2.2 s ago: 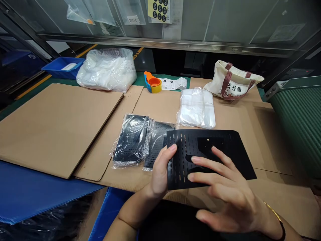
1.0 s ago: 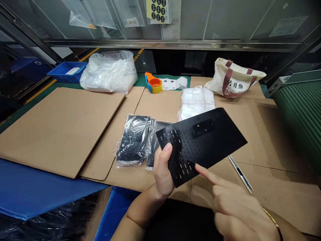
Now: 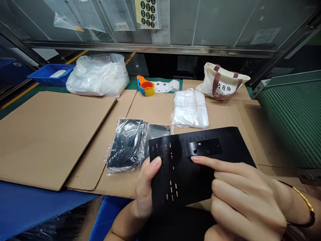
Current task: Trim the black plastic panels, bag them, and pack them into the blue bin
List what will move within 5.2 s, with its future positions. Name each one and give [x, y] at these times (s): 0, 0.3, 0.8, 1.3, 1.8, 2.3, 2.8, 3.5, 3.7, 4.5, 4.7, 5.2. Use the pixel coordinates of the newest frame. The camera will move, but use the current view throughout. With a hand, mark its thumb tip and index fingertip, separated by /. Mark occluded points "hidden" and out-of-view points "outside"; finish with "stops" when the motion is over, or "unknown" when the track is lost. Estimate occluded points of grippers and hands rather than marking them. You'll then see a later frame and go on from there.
black plastic panel: [200, 167] [199, 168] [198, 170] [198, 172] [199, 172] [201, 173] [199, 174] [199, 175] [204, 175] [197, 172] [197, 168] [200, 162]
left hand: [157, 155]/[168, 153] [156, 155]/[169, 154] [156, 157]/[166, 158] [157, 157]/[170, 158] [158, 157]/[170, 158] [160, 157]/[173, 159] [157, 159]/[170, 158] [159, 160]/[172, 160] [156, 161]/[168, 159] [155, 156]/[164, 153] [152, 152]/[160, 151] [180, 163]/[167, 129]
right hand: outside/[230, 215] outside/[217, 211] outside/[217, 207] [219, 190]/[221, 191] [217, 184]/[226, 187] [218, 199]/[224, 205] [223, 184]/[228, 195] [225, 173]/[222, 177] unknown

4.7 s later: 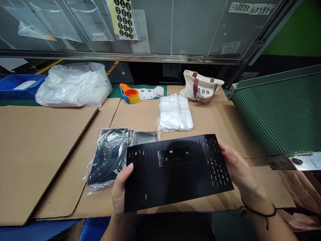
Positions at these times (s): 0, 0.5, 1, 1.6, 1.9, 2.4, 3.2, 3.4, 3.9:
black plastic panel: [178, 171] [182, 165] [184, 166] [186, 151] [185, 155] [186, 156] [178, 169] [182, 162] [179, 159]
left hand: [132, 162]/[142, 159] [162, 169]/[148, 137] [148, 144]/[154, 135] [118, 196]/[137, 178] [117, 169]/[140, 134] [128, 162]/[141, 136] [133, 163]/[137, 147] [147, 168]/[133, 151] [147, 173]/[127, 159]
right hand: [224, 149]/[207, 145] [208, 161]/[204, 165] [212, 160]/[203, 159] [216, 145]/[208, 143] [221, 145]/[205, 143] [229, 149]/[205, 150] [208, 166]/[215, 147] [205, 166]/[228, 141] [204, 166]/[222, 138]

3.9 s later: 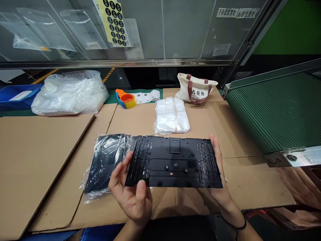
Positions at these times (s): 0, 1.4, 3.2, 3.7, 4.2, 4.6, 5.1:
black plastic panel: [174, 162] [217, 145] [200, 141] [189, 147] [213, 134] [190, 136] [187, 138]
left hand: [142, 178]/[121, 165] [170, 127]/[170, 127] [164, 123]/[165, 126] unknown
right hand: [199, 168]/[216, 139] [224, 156]/[223, 148] [203, 159]/[200, 152] [210, 164]/[204, 168] [217, 153]/[216, 148] [196, 150]/[195, 146] [191, 150]/[193, 148]

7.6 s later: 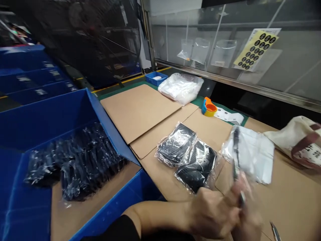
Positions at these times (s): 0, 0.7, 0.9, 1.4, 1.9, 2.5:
black plastic panel: [237, 164] [202, 161] [200, 165] stops
clear plastic bag: [240, 164] [202, 161] [200, 165] stops
left hand: [239, 219]/[248, 190] [184, 175]/[190, 170] [178, 171]/[184, 173] [182, 167]/[175, 169] [181, 173]/[173, 172] [176, 171]/[169, 172]
right hand: [229, 193]/[233, 175] [193, 190]/[191, 176] [205, 197]/[206, 187] [209, 195]/[206, 188] [207, 199]/[205, 192] [206, 191]/[205, 191]

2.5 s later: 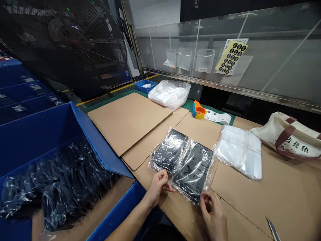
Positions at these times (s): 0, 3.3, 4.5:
black plastic panel: hidden [242, 233] [227, 218]
silver utility knife: [274, 232] [274, 232] [271, 215]
left hand: [170, 180]/[163, 181] [232, 189]/[232, 188] [234, 193]/[225, 205]

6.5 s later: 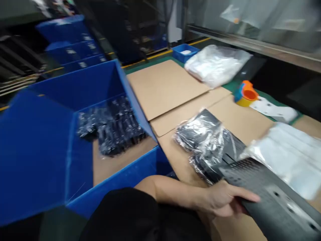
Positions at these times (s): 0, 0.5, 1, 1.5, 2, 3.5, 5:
black plastic panel: [276, 201] [284, 238] outside outside [284, 223] outside [312, 215]
right hand: [245, 191]/[234, 163] outside outside outside outside outside [300, 234]/[286, 226]

